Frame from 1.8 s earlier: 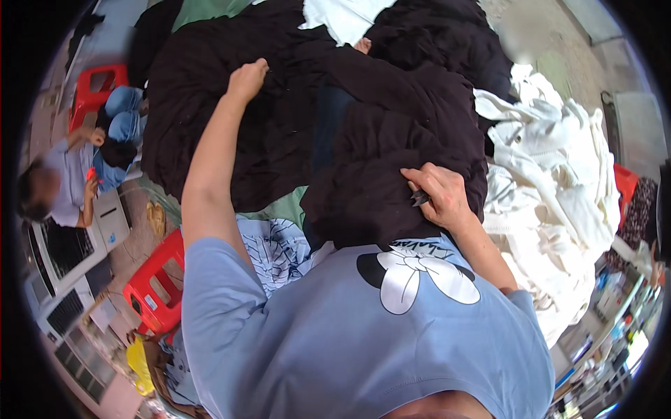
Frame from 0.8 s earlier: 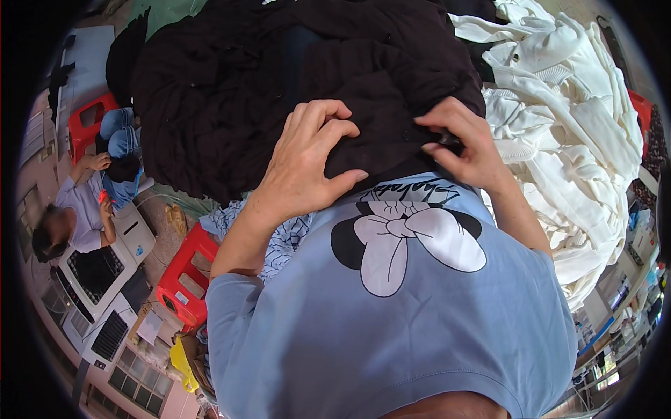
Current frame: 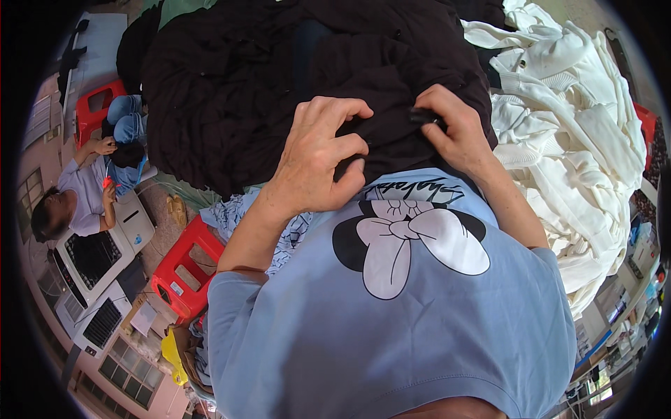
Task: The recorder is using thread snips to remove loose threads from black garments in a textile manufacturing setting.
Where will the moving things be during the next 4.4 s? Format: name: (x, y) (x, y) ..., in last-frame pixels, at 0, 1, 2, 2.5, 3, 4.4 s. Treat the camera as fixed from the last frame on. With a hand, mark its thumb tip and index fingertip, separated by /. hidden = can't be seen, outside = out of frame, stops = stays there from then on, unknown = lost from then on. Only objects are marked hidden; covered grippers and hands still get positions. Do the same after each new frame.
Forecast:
black thread snips: (428, 116) (469, 105) (419, 85) (384, 75) (389, 72) (407, 66)
black buttoned garment: (390, 117) (399, 111) (383, 108) (376, 113) (379, 112) (400, 105)
left hand: (359, 158)/(358, 153) (340, 100)/(345, 84) (357, 84)/(363, 84) (361, 88)/(352, 75) (363, 77)/(360, 66) (386, 67)/(386, 63)
right hand: (433, 128)/(422, 109) (470, 103)/(466, 84) (435, 67)/(439, 49) (385, 83)/(389, 69) (389, 82)/(392, 68) (407, 72)/(408, 64)

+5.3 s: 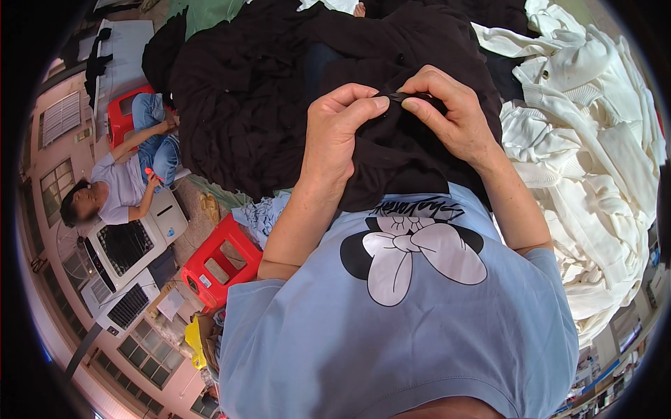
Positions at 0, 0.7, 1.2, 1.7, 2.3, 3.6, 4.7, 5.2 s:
black thread snips: (406, 97) (423, 101) (444, 82) (461, 69) (425, 80) (474, 81) (448, 85) (442, 83)
black buttoned garment: (396, 138) (396, 139) (398, 136) (410, 129) (406, 134) (412, 136) (412, 129) (411, 129)
left hand: (382, 102)/(383, 97) (381, 102)/(386, 96) (370, 99)/(376, 93) (412, 88)/(406, 74) (404, 83)/(406, 74) (426, 87)/(431, 66) (408, 66)/(415, 61) (409, 67)/(416, 65)
right hand: (407, 103)/(408, 93) (405, 110)/(402, 92) (426, 88)/(425, 72) (444, 71)/(441, 64) (427, 85)/(434, 75) (459, 85)/(459, 65) (450, 90)/(454, 81) (441, 89)/(447, 81)

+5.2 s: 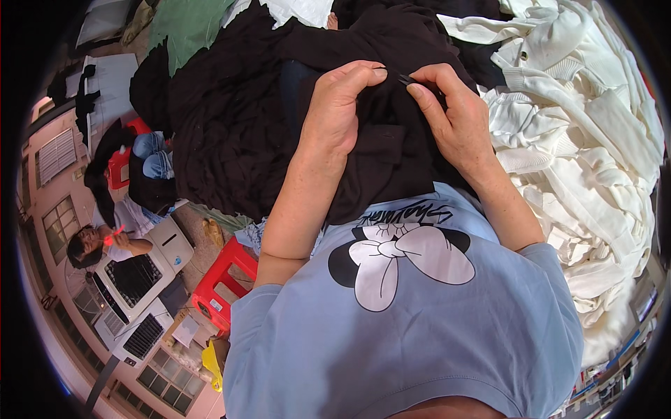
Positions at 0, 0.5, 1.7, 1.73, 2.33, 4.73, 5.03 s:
black thread snips: (414, 83) (424, 89) (408, 82) (410, 82) (418, 79) (466, 63) (469, 70)
left hand: (378, 72)/(386, 69) (382, 74)/(389, 70) (382, 76)/(389, 73) (382, 76)/(389, 73) (385, 76)/(392, 73) (49, 153)/(51, 150) (231, 87)/(229, 83)
right hand: (413, 90)/(419, 80) (409, 94)/(410, 78) (411, 88)/(415, 80) (411, 89)/(415, 80) (416, 82)/(418, 77) (451, 66)/(444, 64) (453, 74)/(447, 71)

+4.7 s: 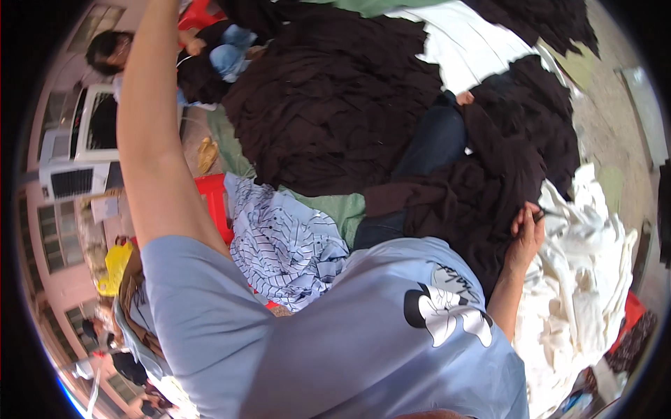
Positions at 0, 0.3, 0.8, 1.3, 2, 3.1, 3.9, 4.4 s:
black thread snips: (539, 215) (538, 221) (521, 239) (497, 261) (610, 211) hidden (529, 228) (508, 255)
black buttoned garment: (477, 194) (477, 194) (480, 205) (453, 187) (505, 186) (466, 195) (484, 197) (495, 187)
right hand: (529, 209)/(526, 204) (527, 216)/(525, 211) (509, 232)/(517, 225) (485, 267)/(491, 251) (599, 199)/(602, 192) (530, 182)/(525, 168) (511, 225)/(510, 220) (506, 245)/(519, 228)

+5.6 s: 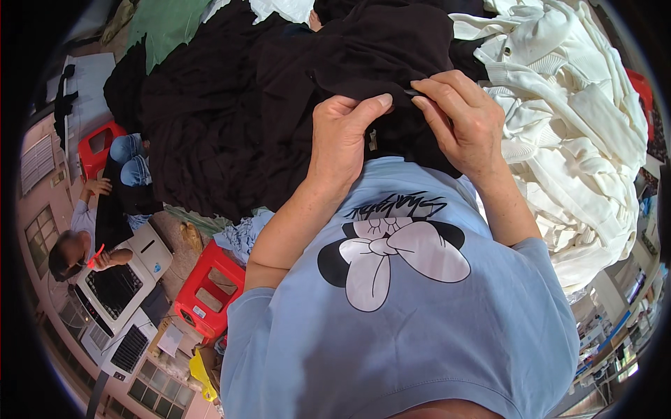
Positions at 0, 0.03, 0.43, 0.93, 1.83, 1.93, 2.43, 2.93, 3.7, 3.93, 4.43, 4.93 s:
black thread snips: (417, 93) (416, 94) (412, 97) (412, 96) (418, 92) (427, 92) (442, 98) (401, 104) (400, 100) (401, 101) (404, 101) (406, 104)
left hand: (386, 99)/(394, 99) (386, 98)/(394, 98) (388, 100)/(394, 101) (388, 100)/(394, 101) (390, 100)/(394, 104) (390, 100)/(395, 103) (353, 88)/(363, 90) (370, 101)/(380, 101) (375, 99)/(385, 99) stops
right hand: (418, 101)/(422, 89) (419, 101)/(423, 89) (416, 103)/(417, 91) (417, 104)/(419, 93) (421, 100)/(424, 89) (418, 101)/(422, 85) (449, 109)/(440, 85) (405, 108)/(409, 91) (406, 107)/(413, 96) (408, 106)/(415, 97) stops

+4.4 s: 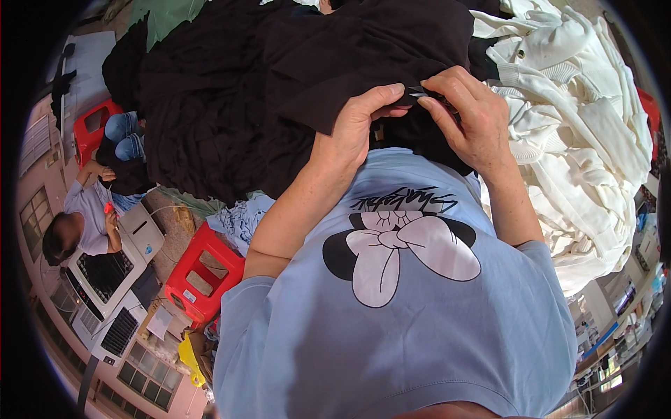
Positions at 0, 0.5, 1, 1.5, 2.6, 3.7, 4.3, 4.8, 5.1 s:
black thread snips: (420, 92) (422, 95) (416, 90) (423, 89) (415, 88) (421, 86) (412, 81) (409, 83) (418, 82)
left hand: (393, 88)/(403, 90) (392, 86)/(399, 87) (394, 86)/(401, 88) (393, 84)/(399, 88) (392, 83)/(400, 84) (378, 81)/(390, 87) (384, 81)/(395, 85) unknown
right hand: (425, 101)/(433, 91) (425, 103)/(432, 92) (422, 100)/(429, 87) (427, 98)/(434, 86) (422, 98)/(428, 84) (420, 92)/(431, 73) (415, 92)/(423, 80) (416, 91)/(422, 83) (422, 89)/(428, 79)

